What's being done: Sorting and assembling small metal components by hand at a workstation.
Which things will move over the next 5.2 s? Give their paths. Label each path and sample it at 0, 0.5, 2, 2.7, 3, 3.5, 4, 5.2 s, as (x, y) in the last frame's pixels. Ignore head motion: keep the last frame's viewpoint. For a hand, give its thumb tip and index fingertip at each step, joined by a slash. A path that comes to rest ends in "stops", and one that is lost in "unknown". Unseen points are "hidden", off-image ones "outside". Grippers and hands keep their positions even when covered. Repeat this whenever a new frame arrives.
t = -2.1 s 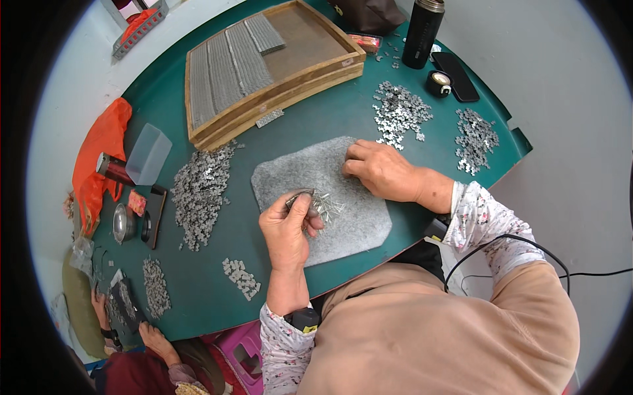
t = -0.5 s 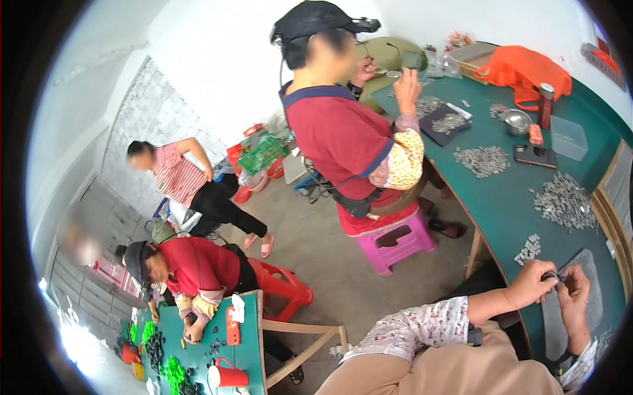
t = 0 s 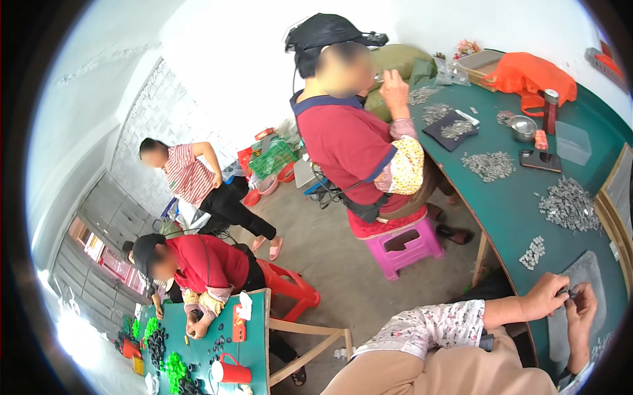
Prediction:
silver metal watch band segment: (564, 291) (579, 304) (585, 275) (583, 279) (582, 280) (586, 279) (583, 270) (584, 279)
small shiny metal link: hidden hidden (584, 314) (588, 304) (590, 299) (590, 290) hidden hidden
left hand: (565, 293)/(559, 295) (579, 308)/(580, 310) (587, 281)/(587, 284) (584, 285)/(583, 287) (584, 287)/(583, 288) (587, 284)/(586, 287) (585, 276)/(586, 278) (585, 285)/(586, 287)
right hand: (569, 303)/(574, 296) (579, 326)/(586, 315) (587, 329)/(592, 327) (587, 312)/(590, 306) (587, 306)/(594, 298) (588, 295)/(594, 289) (594, 298)/(599, 291) (591, 286)/(591, 286)

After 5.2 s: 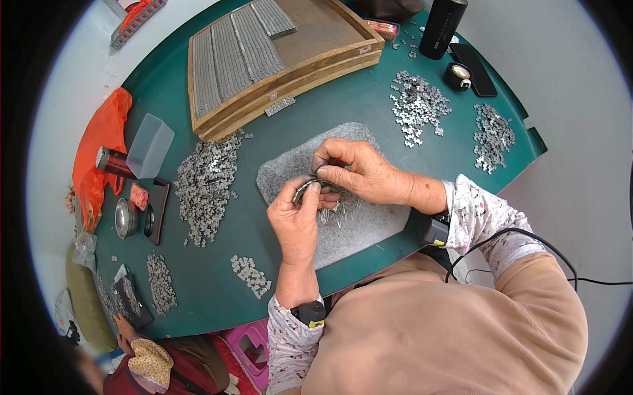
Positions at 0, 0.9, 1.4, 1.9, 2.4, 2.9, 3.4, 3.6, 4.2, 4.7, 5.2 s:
silver metal watch band segment: (305, 187) (306, 189) (305, 189) (277, 182) (276, 184) (278, 183) (284, 184) (286, 185) (307, 185) (313, 190) (315, 190)
left hand: (315, 182)/(318, 177) (315, 184)/(319, 178) (313, 184)/(319, 180) (281, 178)/(286, 178) (280, 178)/(287, 177) (283, 178)/(289, 176) (290, 179)/(295, 178) (293, 179)/(298, 178) (316, 183)/(321, 181) (325, 185)/(330, 179) (327, 187)/(331, 180)
right hand: (320, 174)/(321, 170) (327, 181)/(324, 173) (332, 191)/(324, 179) (346, 177)/(340, 170) (343, 181)/(336, 173) (355, 173)/(338, 170) (363, 178)/(359, 172) (356, 181)/(356, 174) (353, 168)/(347, 158) (327, 176)/(328, 172) (330, 178)/(329, 173)

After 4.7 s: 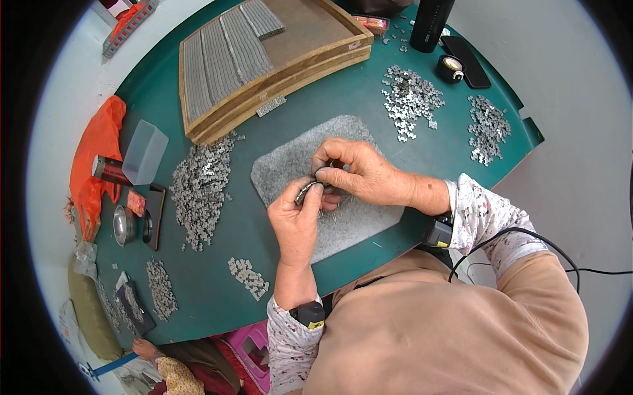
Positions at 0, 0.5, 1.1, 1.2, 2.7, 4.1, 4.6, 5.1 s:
small metal end link: hidden hidden hidden hidden hidden hidden (479, 141) (434, 155)
left hand: (319, 183)/(323, 177) (321, 185)/(324, 178) (312, 183)/(316, 177) (310, 185)/(316, 182) (285, 175)/(313, 183) (303, 183)/(306, 185) stops
right hand: (320, 175)/(321, 170) (323, 176)/(322, 171) (326, 198)/(310, 176) (323, 198)/(309, 175) (409, 140)/(413, 134) (415, 137)/(414, 131) (482, 147)/(482, 141) (444, 161)/(441, 154)

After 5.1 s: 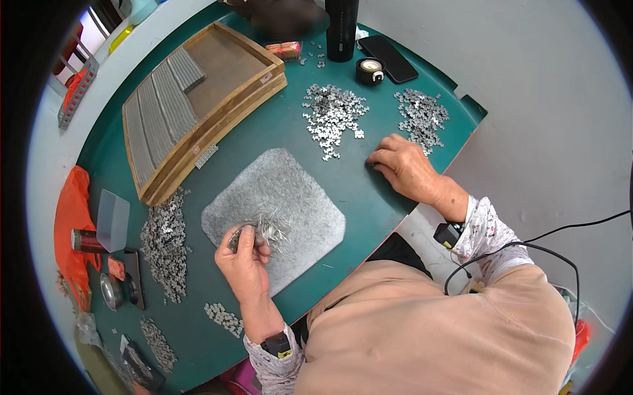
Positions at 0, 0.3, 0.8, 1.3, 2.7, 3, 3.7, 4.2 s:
silver metal watch band segment: (240, 234) (240, 234) (252, 231) (247, 231) (232, 232) (244, 231) (257, 239) (250, 234)
small metal end link: (369, 163) (367, 167) (293, 196) (264, 219) hidden hidden hidden hidden
left hand: (247, 225)/(252, 225) (248, 225)/(252, 225) (266, 225)/(267, 222) (261, 224)/(265, 220) (247, 223)/(249, 221) (257, 223)/(260, 219) (271, 226)/(272, 224) (266, 226)/(268, 220)
right hand: (380, 167)/(376, 160) (376, 170)/(373, 162) (304, 199)/(302, 191) (275, 217)/(271, 210) (271, 203)/(264, 199) (265, 214)/(255, 209) (281, 231)/(270, 222) (275, 228)/(259, 212)

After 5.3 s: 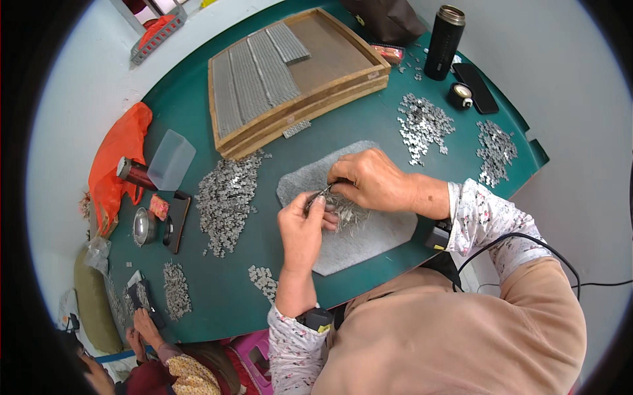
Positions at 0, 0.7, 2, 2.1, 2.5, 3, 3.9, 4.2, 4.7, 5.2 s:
silver metal watch band segment: (316, 197) (295, 131) stops
short metal watch band piece: hidden hidden hidden hidden (263, 264) (265, 242) (245, 234) (247, 236) (246, 238) (235, 240)
left hand: (323, 197)/(328, 195) (293, 140)/(281, 144) (246, 281)/(242, 277) (255, 291)/(242, 281) (289, 291)/(255, 270) (266, 250)/(268, 240) (236, 235)/(246, 234) (249, 235)/(251, 233) (250, 236)/(252, 234) (240, 237)/(243, 236)
right hand: (338, 188)/(335, 179) (317, 130)/(315, 123) (285, 265)/(283, 260) (281, 266)/(280, 259) (274, 267)/(274, 260) (270, 240)/(277, 233) (268, 204)/(262, 199) (254, 226)/(260, 226) (256, 232)/(255, 224) (252, 225)/(242, 219)

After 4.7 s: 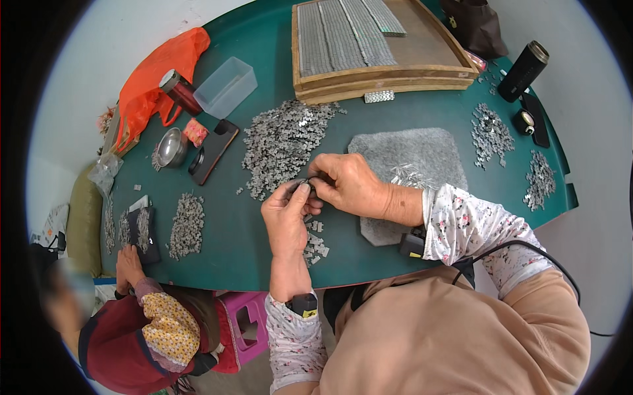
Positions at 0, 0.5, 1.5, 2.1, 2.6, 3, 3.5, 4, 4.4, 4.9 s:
short metal watch band piece: (300, 185) (284, 184) (280, 193) (286, 188) (286, 189) (286, 189) (286, 189) (295, 187) (302, 188) (292, 188)
left hand: (304, 185)/(305, 183) (292, 182)/(295, 182) (286, 188)/(290, 190) (291, 187)/(294, 188) (291, 186)/(294, 188) unknown
right hand: (315, 181)/(316, 173) (311, 173)/(301, 163) (329, 208)/(323, 203) (324, 169)/(317, 162) (331, 170)/(330, 164) (332, 178)/(334, 170) (342, 175)/(339, 169) (320, 181)/(319, 172) (322, 185)/(317, 177) (321, 151)/(320, 145)

